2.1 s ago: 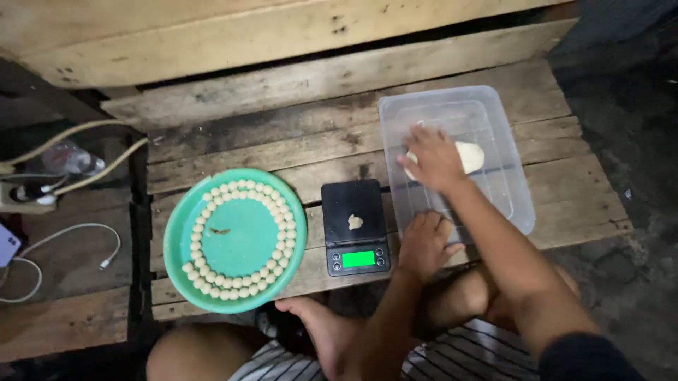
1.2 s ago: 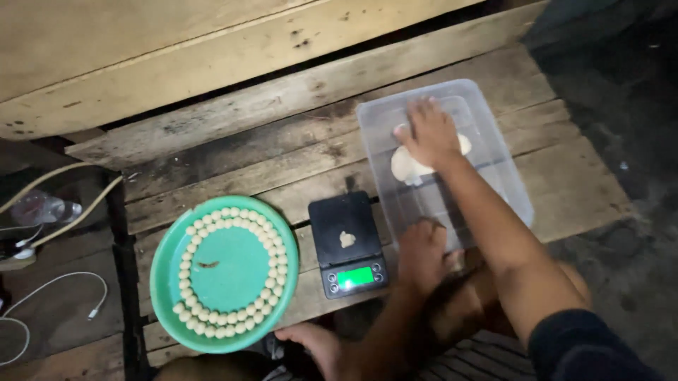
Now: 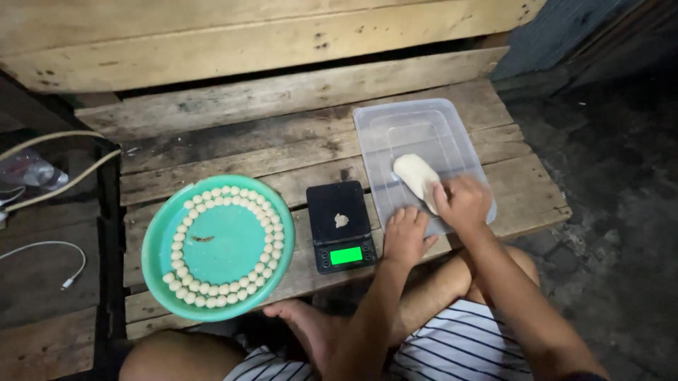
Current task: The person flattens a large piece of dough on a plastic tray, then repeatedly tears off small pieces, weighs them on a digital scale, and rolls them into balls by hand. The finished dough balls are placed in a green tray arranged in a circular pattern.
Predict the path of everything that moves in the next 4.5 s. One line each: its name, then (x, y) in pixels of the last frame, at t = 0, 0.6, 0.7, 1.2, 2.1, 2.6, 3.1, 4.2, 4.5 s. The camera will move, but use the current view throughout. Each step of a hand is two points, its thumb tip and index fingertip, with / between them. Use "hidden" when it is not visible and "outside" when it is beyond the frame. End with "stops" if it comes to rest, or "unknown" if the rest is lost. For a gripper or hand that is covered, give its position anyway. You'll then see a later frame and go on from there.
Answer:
large piece of pale dough: (421, 180) (417, 168) (415, 166) (414, 167) (421, 172) (420, 175) (421, 168) (418, 180) (418, 170)
right hand: (434, 183)/(445, 191) (394, 128)/(402, 141) (413, 116)/(413, 125) (376, 149)/(386, 152) (401, 169)/(416, 159) (417, 155)/(431, 135) (418, 147)/(430, 139) (392, 172)/(406, 143) (403, 147)/(420, 136)

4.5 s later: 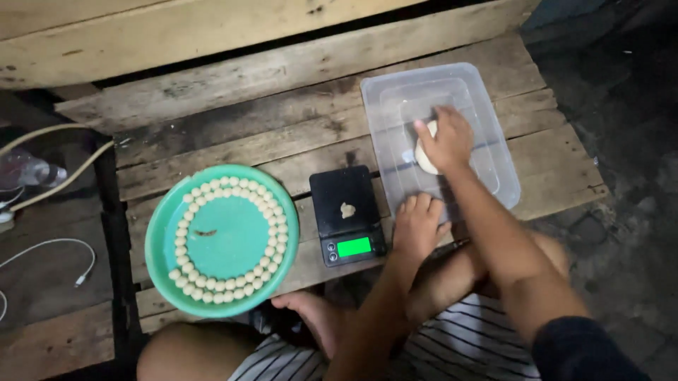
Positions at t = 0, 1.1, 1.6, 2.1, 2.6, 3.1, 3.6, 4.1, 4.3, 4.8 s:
large piece of pale dough: (433, 148) (432, 168) stops
left hand: (447, 227)/(437, 211) (450, 229)/(437, 214) (454, 187)/(440, 149) (455, 179)/(436, 142) (457, 212)/(446, 176) (462, 217)/(448, 174) (460, 218)/(449, 178) (451, 231)/(440, 195) (444, 234)/(441, 196) (447, 159)/(437, 137)
right hand: (416, 123)/(436, 109) (444, 149)/(463, 154) (440, 137)/(449, 122) (451, 131)/(461, 116) (408, 141)/(414, 109) (400, 143)/(400, 114) (390, 122)/(400, 110) (383, 124)/(405, 102) (387, 109)/(414, 95) (442, 158)/(448, 135)

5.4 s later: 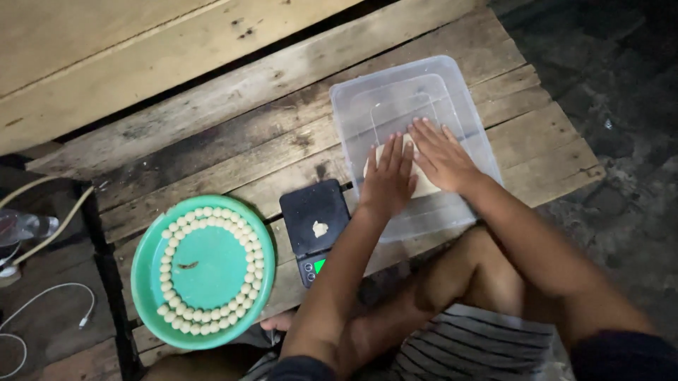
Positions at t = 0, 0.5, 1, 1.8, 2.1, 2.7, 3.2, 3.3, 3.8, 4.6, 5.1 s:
left hand: (417, 179)/(411, 144) (442, 211)/(425, 166) (445, 211)/(418, 164) (422, 154)/(405, 126) (414, 144)/(407, 115) (432, 179)/(400, 147) (428, 183)/(397, 153) (429, 182)/(398, 151) (407, 143)/(401, 120) (439, 202)/(429, 173) (452, 230)/(423, 182)
right hand: (414, 155)/(409, 128) (386, 145)/(394, 116) (387, 128)/(383, 107) (414, 160)/(427, 129) (413, 157)/(420, 127) (395, 129)/(403, 103) (396, 118)/(410, 89) (404, 108)/(422, 82) (410, 154)/(432, 133) (413, 155)/(410, 131) (392, 150)/(401, 126)

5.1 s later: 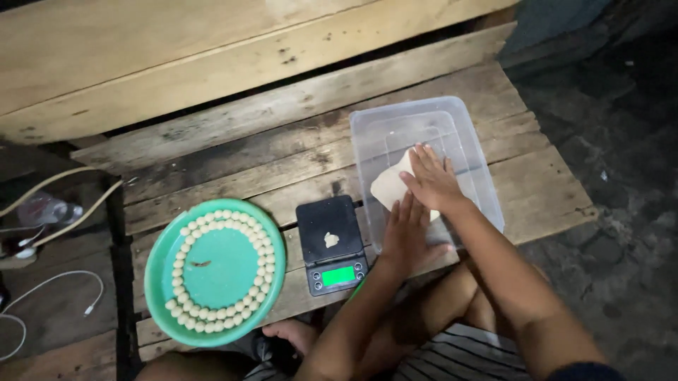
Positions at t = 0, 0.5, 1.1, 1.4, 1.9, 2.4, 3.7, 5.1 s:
left hand: (452, 249)/(427, 204) (443, 248)/(421, 202) (444, 263)/(431, 211) (437, 262)/(428, 215) (451, 259)/(431, 207) (451, 259)/(438, 206) (439, 256)/(428, 221) (436, 213)/(419, 180)
right hand: (401, 172)/(411, 152) (355, 157)/(366, 131) (348, 164)/(355, 126) (354, 124)/(364, 118) (389, 148)/(407, 117) (429, 103)/(431, 98) (376, 179)/(379, 146) (445, 167)/(467, 148)

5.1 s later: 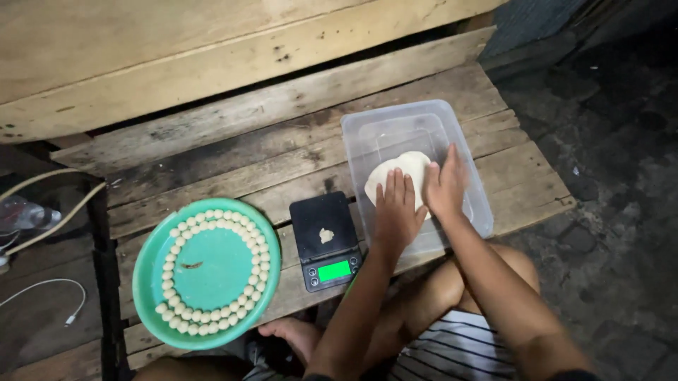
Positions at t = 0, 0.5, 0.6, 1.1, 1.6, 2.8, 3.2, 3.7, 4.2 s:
left hand: (426, 209)/(409, 177) (423, 225)/(412, 184) (424, 232)/(414, 185) (442, 264)/(424, 223) (430, 267)/(424, 221) (423, 243)/(425, 216) (432, 261)/(425, 213) (431, 263)/(424, 218) (433, 264)/(424, 225)
right hand: (433, 164)/(453, 145) (409, 179)/(411, 149) (408, 182)/(404, 152) (364, 170)/(368, 140) (352, 166)/(361, 130) (394, 138)/(401, 109) (414, 153)/(436, 136) (412, 162)/(425, 134) (361, 170)/(359, 142)

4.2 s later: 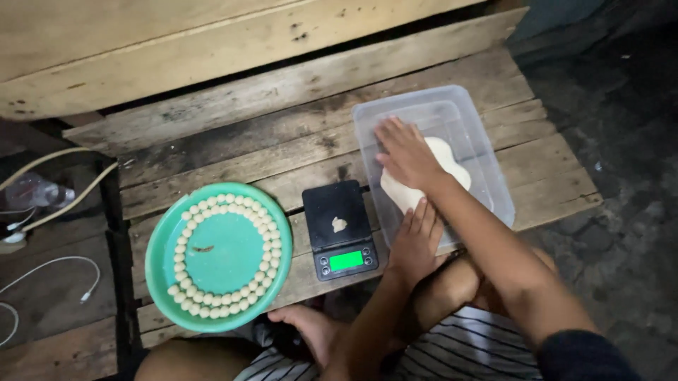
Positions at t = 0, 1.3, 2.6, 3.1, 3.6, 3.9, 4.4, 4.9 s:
left hand: (447, 256)/(440, 216) (444, 256)/(446, 227) (449, 254)/(435, 210) (449, 252)/(447, 214) (441, 250)/(439, 232) (436, 248)/(435, 236) (439, 258)/(440, 253) (433, 254)/(435, 252)
right hand: (377, 158)/(375, 128) (371, 113)/(388, 90) (443, 143)/(469, 130) (461, 124)/(471, 113) (360, 169)/(363, 140) (370, 153)/(389, 133) (383, 185)/(394, 155) (403, 174)/(416, 154)

